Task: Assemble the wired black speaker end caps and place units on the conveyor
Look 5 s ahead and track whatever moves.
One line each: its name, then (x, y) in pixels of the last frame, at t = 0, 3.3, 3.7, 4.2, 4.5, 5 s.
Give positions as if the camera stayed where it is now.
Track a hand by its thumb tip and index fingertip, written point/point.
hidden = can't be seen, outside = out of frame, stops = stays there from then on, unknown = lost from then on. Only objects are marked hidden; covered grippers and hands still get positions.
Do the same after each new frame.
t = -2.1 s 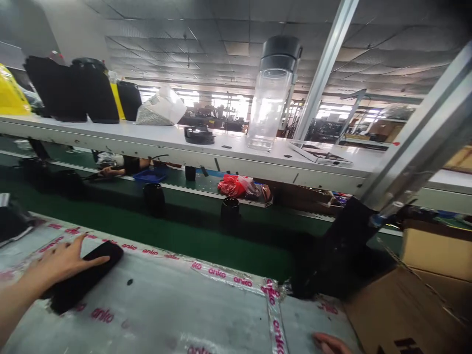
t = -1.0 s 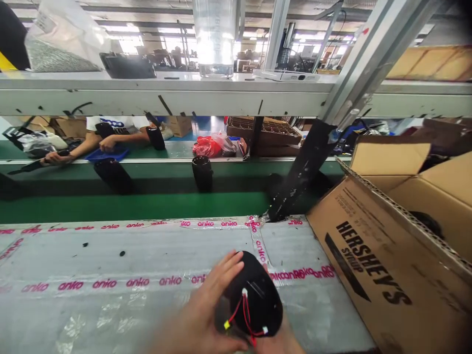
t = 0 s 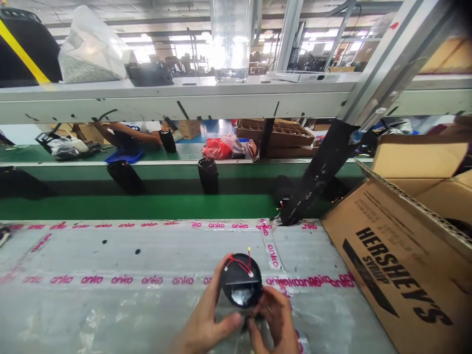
black cylindrical speaker with wires: (241, 283) (256, 301) (258, 301) stops
black end cap with strap: hidden (327, 339) (291, 307) (305, 283) (287, 277) (277, 266)
left hand: (239, 318)/(230, 259) (263, 300)/(263, 280) (263, 292)/(259, 299) (259, 286)/(266, 287) (263, 290)/(270, 291) (265, 290)/(272, 295)
right hand: (251, 312)/(261, 290) outside (311, 328)/(305, 301) (319, 267)/(287, 261) (299, 258)/(270, 249) (290, 262)/(259, 250)

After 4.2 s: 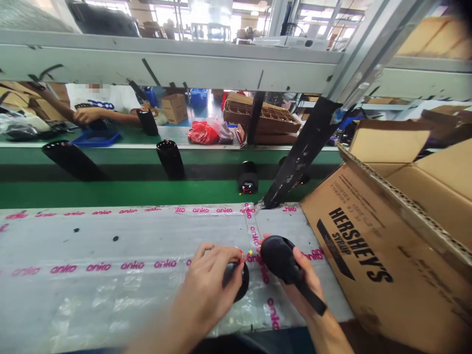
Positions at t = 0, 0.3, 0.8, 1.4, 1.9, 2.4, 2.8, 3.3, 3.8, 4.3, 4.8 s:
black cylindrical speaker with wires: (235, 279) (233, 280) (235, 279) (234, 281) (234, 282) (229, 285) (227, 281) (225, 283) (226, 282) (224, 280) (227, 278)
black end cap with strap: (280, 258) (264, 253) (254, 244) (256, 253) (256, 264) (244, 273) (236, 276) (226, 277) stops
left hand: (236, 263)/(243, 263) (240, 267)/(246, 267) (241, 267)/(248, 270) (235, 260)/(243, 262) (238, 261)/(241, 269) (233, 270)/(233, 270) (236, 276)/(238, 263) (213, 267)/(227, 249) (209, 271)/(222, 251) (211, 264)/(220, 256) (213, 249)/(233, 252)
right hand: (293, 243)/(265, 240) (275, 236)/(249, 229) (266, 239)/(238, 230) (258, 266)/(245, 232) (254, 280)/(248, 237) (242, 307)/(245, 239) (214, 320)/(231, 248) (213, 310)/(235, 242) (245, 277)/(243, 260) (244, 271)/(240, 256) (244, 283)/(240, 259)

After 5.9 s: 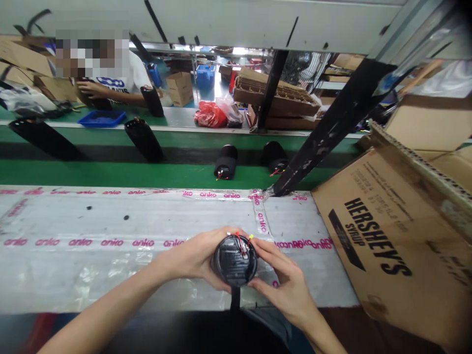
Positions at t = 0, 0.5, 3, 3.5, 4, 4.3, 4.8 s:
black cylindrical speaker with wires: (226, 161) (226, 161) (218, 157) (208, 188) (215, 227) (216, 230) (222, 228)
black end cap with strap: hidden hidden hidden hidden hidden (267, 258) (272, 242)
left hand: (232, 296)/(250, 239) (236, 303)/(250, 242) (227, 163)/(206, 156) (212, 188)/(212, 155) (219, 243)/(205, 204) (220, 246)/(211, 216) (231, 224)/(230, 218)
right hand: (248, 279)/(251, 244) (247, 269)/(249, 245) (392, 192)/(393, 192) unknown

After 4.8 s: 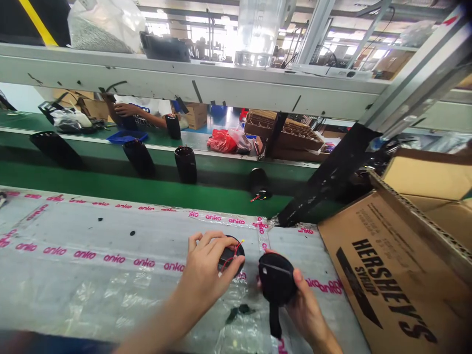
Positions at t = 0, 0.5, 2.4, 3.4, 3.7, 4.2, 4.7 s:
black end cap with strap: (277, 277) (262, 259) (258, 262) (240, 257) (226, 258) stops
left hand: (237, 253)/(237, 247) (243, 255)/(241, 247) (237, 251)/(240, 257) (230, 254)/(235, 255) (208, 239)/(226, 232) (209, 242)/(227, 236) (214, 241)/(230, 238)
right hand: (285, 267)/(265, 253) (277, 244)/(253, 238) (270, 255)/(254, 235) (232, 280)/(243, 236) (217, 280)/(230, 241) (259, 251)/(244, 244) (240, 254)/(238, 243)

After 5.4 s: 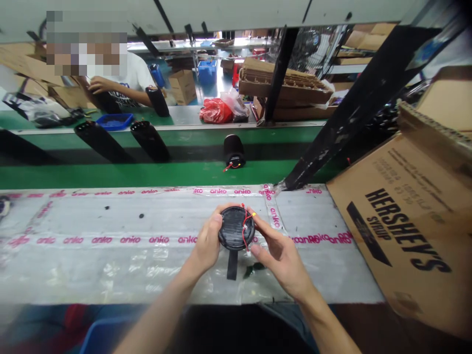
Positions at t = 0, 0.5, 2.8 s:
left hand: (220, 212)/(237, 208) (219, 212)/(238, 207) (209, 157)/(205, 164)
right hand: (248, 243)/(248, 214) (248, 228)/(247, 214) outside

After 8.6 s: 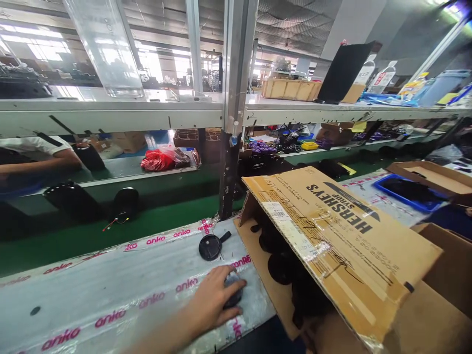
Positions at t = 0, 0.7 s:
black end cap with strap: (232, 291) (192, 275)
left hand: (238, 316)/(245, 283) (200, 281)/(199, 254)

